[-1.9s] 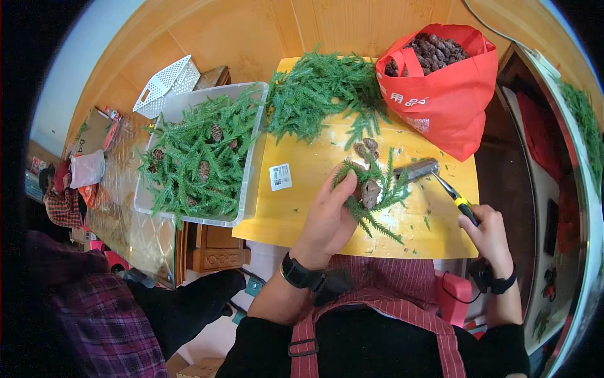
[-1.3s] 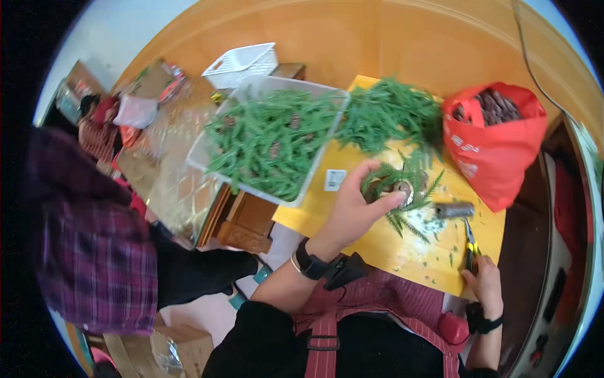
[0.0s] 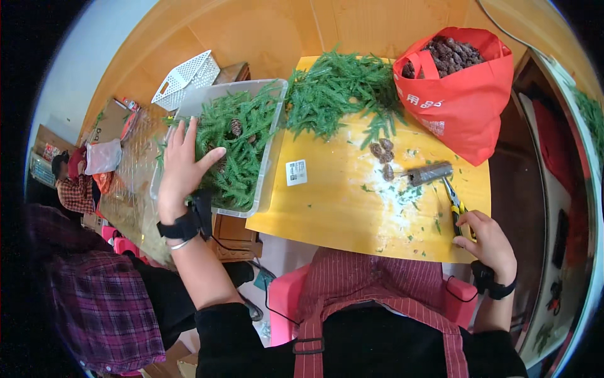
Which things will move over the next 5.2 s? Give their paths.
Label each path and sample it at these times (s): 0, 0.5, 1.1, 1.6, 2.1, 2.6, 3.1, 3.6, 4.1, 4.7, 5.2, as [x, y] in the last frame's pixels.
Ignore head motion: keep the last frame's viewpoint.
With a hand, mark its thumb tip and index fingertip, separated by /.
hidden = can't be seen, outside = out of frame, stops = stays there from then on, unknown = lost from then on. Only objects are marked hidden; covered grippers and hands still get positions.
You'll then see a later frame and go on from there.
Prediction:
green artificial fir sprig: hidden hidden hidden [332, 121] [346, 115] [410, 174] [410, 185] [413, 186] [409, 190] [410, 201] [413, 204]
left hand: [212, 150]/[191, 120] [362, 187]/[368, 149] [338, 142]/[335, 127] [332, 146]/[332, 127] [342, 103]/[344, 102] [382, 174]/[391, 148] [399, 192]/[402, 176] [381, 170]/[400, 158] [399, 190]/[395, 180] [401, 188]/[400, 179] [400, 201]/[408, 189]
right hand: [460, 242]/[466, 226] [435, 198]/[439, 190] [431, 203]/[436, 190] [427, 209]/[433, 195] [426, 214]/[432, 198] [426, 182]/[428, 157] [425, 187]/[428, 177] [430, 183]/[434, 180] [435, 181]/[430, 174] [405, 223]/[413, 170] [412, 221]/[418, 181]

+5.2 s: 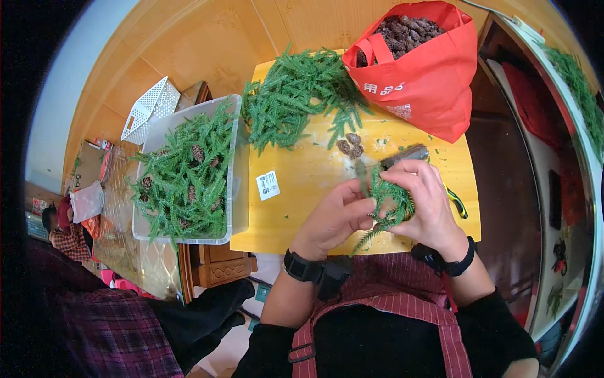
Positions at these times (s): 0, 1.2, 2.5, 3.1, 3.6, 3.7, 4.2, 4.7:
green artificial fir sprig: [388, 200] [387, 199] [373, 187] [381, 192] [395, 202] [393, 201] [398, 201] [387, 193]
left hand: [372, 200]/[381, 185] [382, 192]/[378, 178] [350, 171]/[348, 172] [369, 181]/[361, 165] [392, 205]/[388, 191] [392, 204]/[384, 188] [381, 196]/[377, 181] [378, 193]/[373, 185]
right hand: [390, 218]/[388, 176] [387, 214]/[395, 183] [406, 187]/[407, 184] [416, 184]/[407, 160] [402, 193]/[400, 183] [403, 191]/[403, 181] [411, 182]/[416, 172] [399, 193]/[401, 183]

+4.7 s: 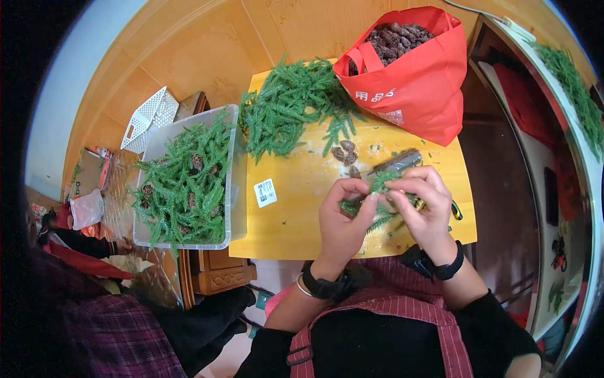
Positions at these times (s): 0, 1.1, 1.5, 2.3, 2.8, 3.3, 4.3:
green artificial fir sprig: [380, 197] [386, 202] [382, 207] [386, 208] [389, 224] [399, 244] [382, 206]
left hand: [372, 197]/[366, 189] [377, 199]/[380, 192] [372, 197]/[378, 199] [370, 210]/[367, 204] [374, 223]/[379, 215] [387, 238]/[393, 230] [370, 200]/[365, 188]
right hand: [392, 197]/[393, 187] [398, 203]/[389, 194] [393, 207]/[391, 196] [389, 207]/[383, 191] [390, 219]/[383, 207] [406, 247]/[402, 230] [417, 194]/[402, 193]

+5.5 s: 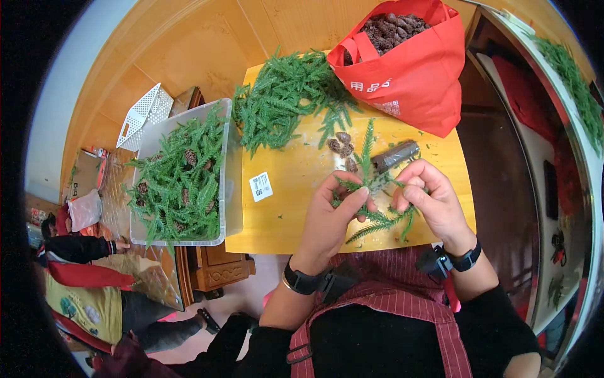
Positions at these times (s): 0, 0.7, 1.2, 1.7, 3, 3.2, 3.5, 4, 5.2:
green artificial fir sprig: [376, 198] [378, 198] [389, 206] [390, 206] [387, 202] [388, 204] [388, 203] [384, 210] [388, 210]
left hand: [364, 193]/[359, 181] [371, 198]/[366, 183] [376, 203]/[383, 181] [379, 196]/[382, 183] [382, 198]/[377, 191] [380, 196]/[375, 193] [379, 198]/[373, 195] [377, 195]/[373, 192] [383, 207]/[379, 200]
right hand: [405, 188]/[399, 179] [399, 202]/[396, 188] [399, 201]/[393, 178] [403, 196]/[399, 169] [393, 198]/[391, 181] [394, 196]/[391, 182] [393, 199]/[391, 190] [398, 200]/[388, 194] [395, 213]/[406, 205]

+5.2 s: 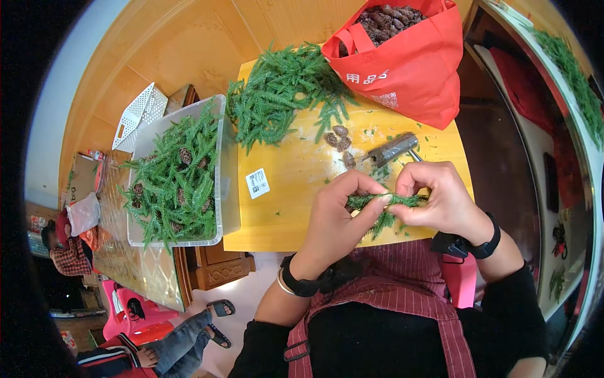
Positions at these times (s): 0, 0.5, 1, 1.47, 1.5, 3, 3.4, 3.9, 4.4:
green artificial fir sprig: [387, 204] [379, 197] [374, 188] [387, 187] [387, 187] [386, 207] [384, 202] [378, 194] [384, 194]
left hand: [382, 202]/[378, 195] [370, 193]/[366, 187] [367, 190]/[365, 182] [375, 206]/[375, 196] [375, 205]/[376, 196] [381, 207]/[380, 199] [376, 198]/[374, 193] [375, 194]/[373, 184] [376, 213]/[378, 201]
right hand: [394, 208]/[406, 199] [392, 197]/[409, 190] [388, 188]/[403, 178] [390, 205]/[388, 194] [390, 204]/[388, 194] [395, 215]/[404, 202] [389, 210]/[407, 199] [390, 191]/[402, 179] [395, 205]/[388, 200]

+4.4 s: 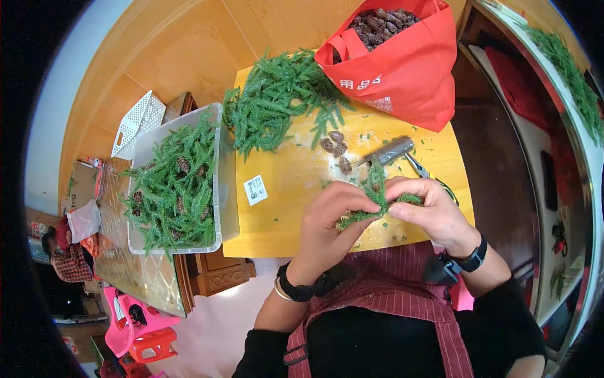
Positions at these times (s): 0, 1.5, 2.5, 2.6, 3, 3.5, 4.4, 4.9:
green artificial fir sprig: [378, 199] [382, 206] [382, 207] [382, 205] [377, 209] [383, 206] [399, 208] [406, 218]
left hand: [372, 218]/[373, 207] [375, 198]/[376, 190] [374, 198]/[373, 191] [374, 195]/[372, 189] [372, 191]/[374, 187] [372, 193]/[374, 189] [354, 180]/[373, 176] [384, 216]/[386, 202]
right hand: [390, 210]/[383, 205] [390, 201]/[395, 191] [387, 209]/[392, 189] [387, 204]/[393, 189] [387, 198]/[397, 193] [390, 199]/[399, 185] [401, 189]/[395, 176] [406, 208]/[390, 191]

